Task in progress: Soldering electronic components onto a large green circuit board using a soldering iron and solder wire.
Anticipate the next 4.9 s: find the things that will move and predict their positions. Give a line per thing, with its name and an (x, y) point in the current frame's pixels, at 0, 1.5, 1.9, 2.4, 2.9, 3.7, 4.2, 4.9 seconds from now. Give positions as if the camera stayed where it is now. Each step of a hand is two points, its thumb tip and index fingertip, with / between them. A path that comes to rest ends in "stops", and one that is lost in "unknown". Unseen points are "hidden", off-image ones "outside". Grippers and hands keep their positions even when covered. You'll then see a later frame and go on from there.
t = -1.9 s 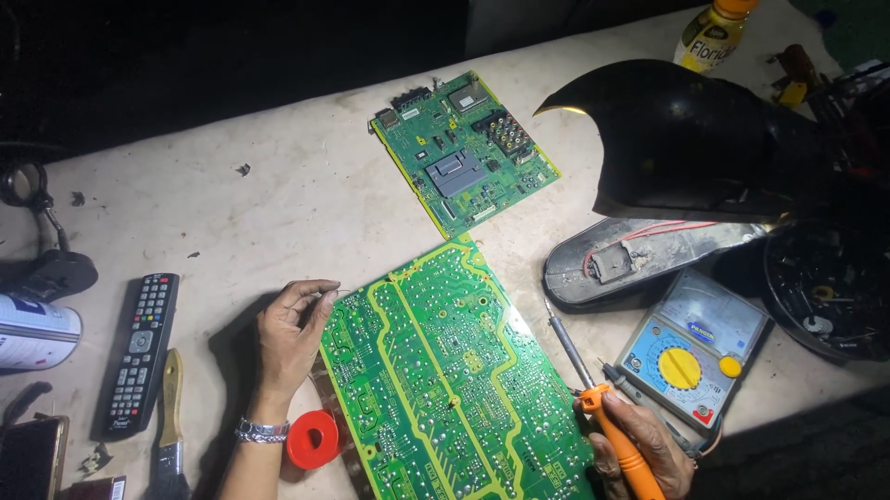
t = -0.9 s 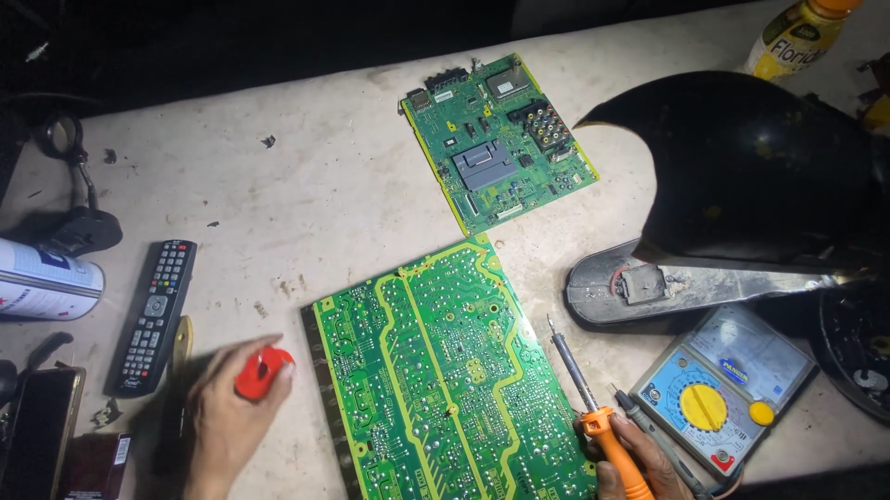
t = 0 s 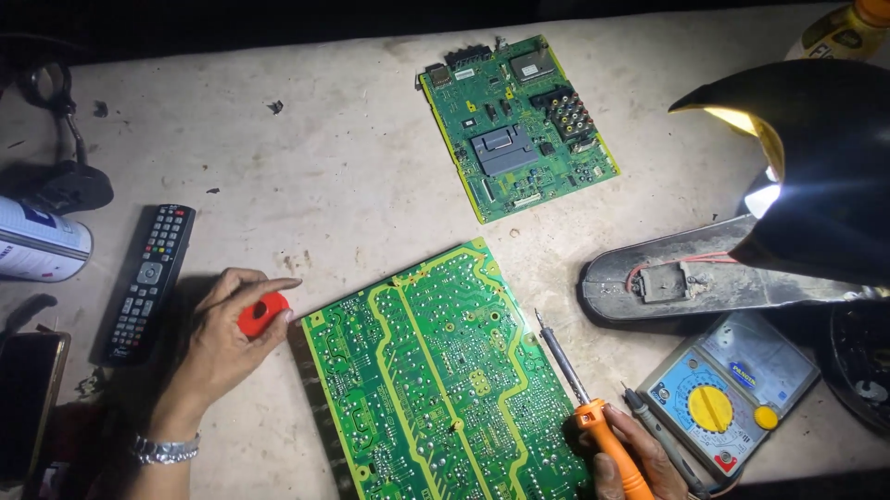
orange soldering iron: (595, 422) (608, 393) (628, 389) (631, 400) (618, 399) stops
red spool of solder wire: (263, 315) (315, 245) stops
left hand: (289, 320)/(291, 284) (476, 303)/(486, 298) (478, 303)/(477, 300) (483, 304)/(491, 299) (491, 307)/(494, 302) (494, 309)/(495, 304) (487, 305)/(488, 302) (483, 307)/(485, 306)
right hand: (598, 448)/(615, 412) (583, 398)/(605, 348) (637, 402)/(627, 360) (636, 396)/(618, 368) (621, 396)/(607, 370) stops

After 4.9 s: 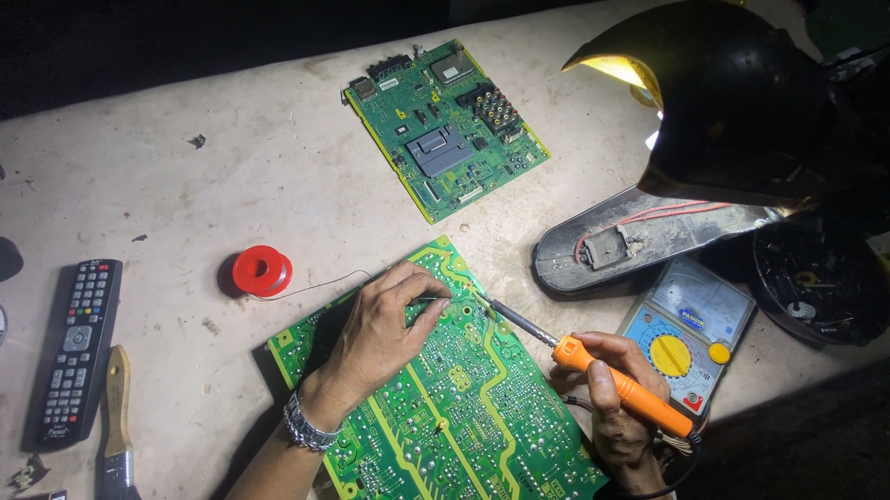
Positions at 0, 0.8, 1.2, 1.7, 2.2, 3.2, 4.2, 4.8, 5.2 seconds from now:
orange soldering iron: (591, 365) (577, 369) (576, 369) (590, 371) (590, 365) (609, 361) (599, 387) stops
left hand: (445, 301)/(447, 300) (446, 303)/(444, 304) (445, 303)/(444, 303) (444, 301)/(445, 300) (445, 302)/(445, 301) (444, 317)/(443, 311) (448, 347)/(442, 344) stops
right hand: (592, 362)/(578, 340) (576, 366)/(564, 344) (574, 367)/(564, 345) (592, 369)/(576, 346) (591, 362)/(577, 341) (612, 367)/(599, 335) (597, 384)/(576, 370) (591, 377)/(574, 367) (590, 378)/(572, 367)

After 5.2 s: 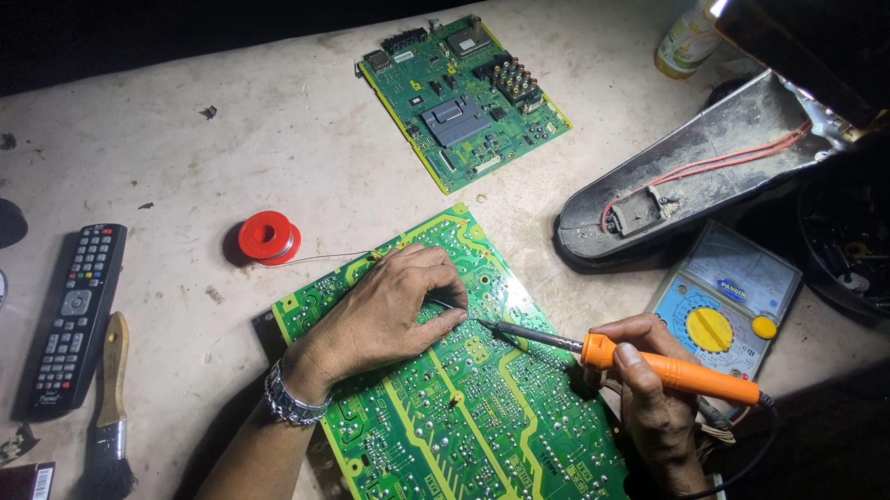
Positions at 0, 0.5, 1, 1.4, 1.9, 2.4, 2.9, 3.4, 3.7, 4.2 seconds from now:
orange soldering iron: (623, 357) (654, 351) (636, 350) (632, 334) (635, 336) (636, 338) (636, 338) (636, 338) (638, 338) (643, 340)
left hand: (464, 313)/(459, 308) (449, 287)/(450, 279) (442, 294)/(437, 289) (435, 299)/(426, 296) (434, 299)/(428, 295) (436, 297)/(429, 294) (438, 302)/(434, 294) (438, 301)/(437, 294) stops
right hand: (619, 348)/(598, 340) (662, 346)/(636, 331) (639, 347)/(617, 331) (635, 328)/(611, 315) (638, 330)/(615, 315) (642, 333)/(616, 316) (643, 334)/(616, 318) stops

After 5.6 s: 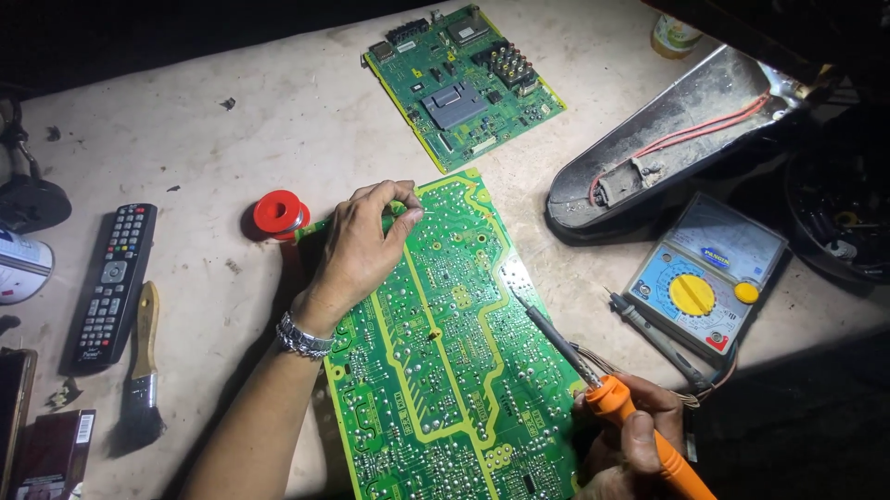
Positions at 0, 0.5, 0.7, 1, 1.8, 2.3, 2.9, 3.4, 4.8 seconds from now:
orange soldering iron: (615, 406) (613, 408) (633, 399) (645, 329) (631, 387) (626, 398) (611, 397) (609, 397) (622, 426)
left hand: (418, 214)/(413, 208) (421, 217)/(412, 215) (404, 216)/(396, 220) (319, 373)/(310, 370) (464, 336)/(453, 333) (457, 331)/(453, 327) (456, 335)/(451, 329) (456, 332)/(452, 328) (460, 346)/(455, 340)
right hand: (646, 415)/(631, 378) (635, 417)/(622, 379) (652, 405)/(634, 370) (652, 325)/(634, 299) (617, 373)/(602, 350) (616, 389)/(598, 370) (596, 387)/(580, 365) (595, 388)/(578, 368) (611, 417)/(593, 390)

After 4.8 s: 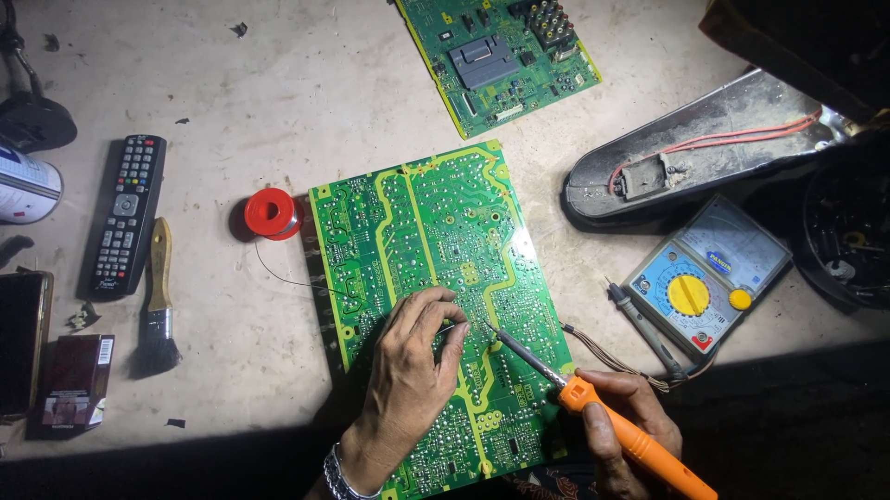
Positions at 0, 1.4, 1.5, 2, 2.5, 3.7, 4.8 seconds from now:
orange soldering iron: (601, 414) (600, 412) (602, 412) (587, 414) (575, 418) (604, 418) (600, 415)
right hand: (593, 407)/(580, 377) (591, 402)/(579, 378) (596, 406)/(583, 379) (579, 406)/(569, 380) (569, 412)/(565, 388) (597, 405)/(582, 382) (592, 403)/(576, 379)

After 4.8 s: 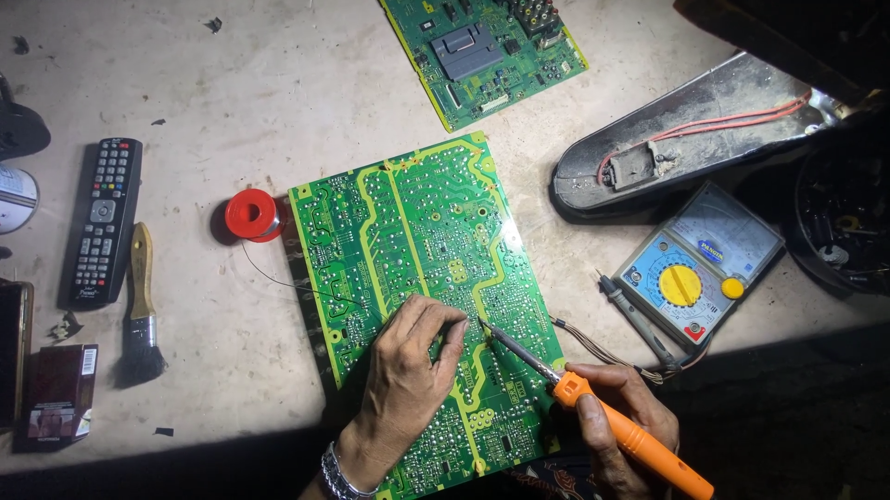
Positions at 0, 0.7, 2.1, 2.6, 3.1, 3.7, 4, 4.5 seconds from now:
right hand: (585, 397)/(570, 372) (591, 400)/(574, 376) (601, 400)/(585, 374) (595, 393)/(583, 370) (592, 392)/(580, 371) (592, 396)/(580, 371) (592, 394)/(580, 373) (601, 399)/(588, 375)

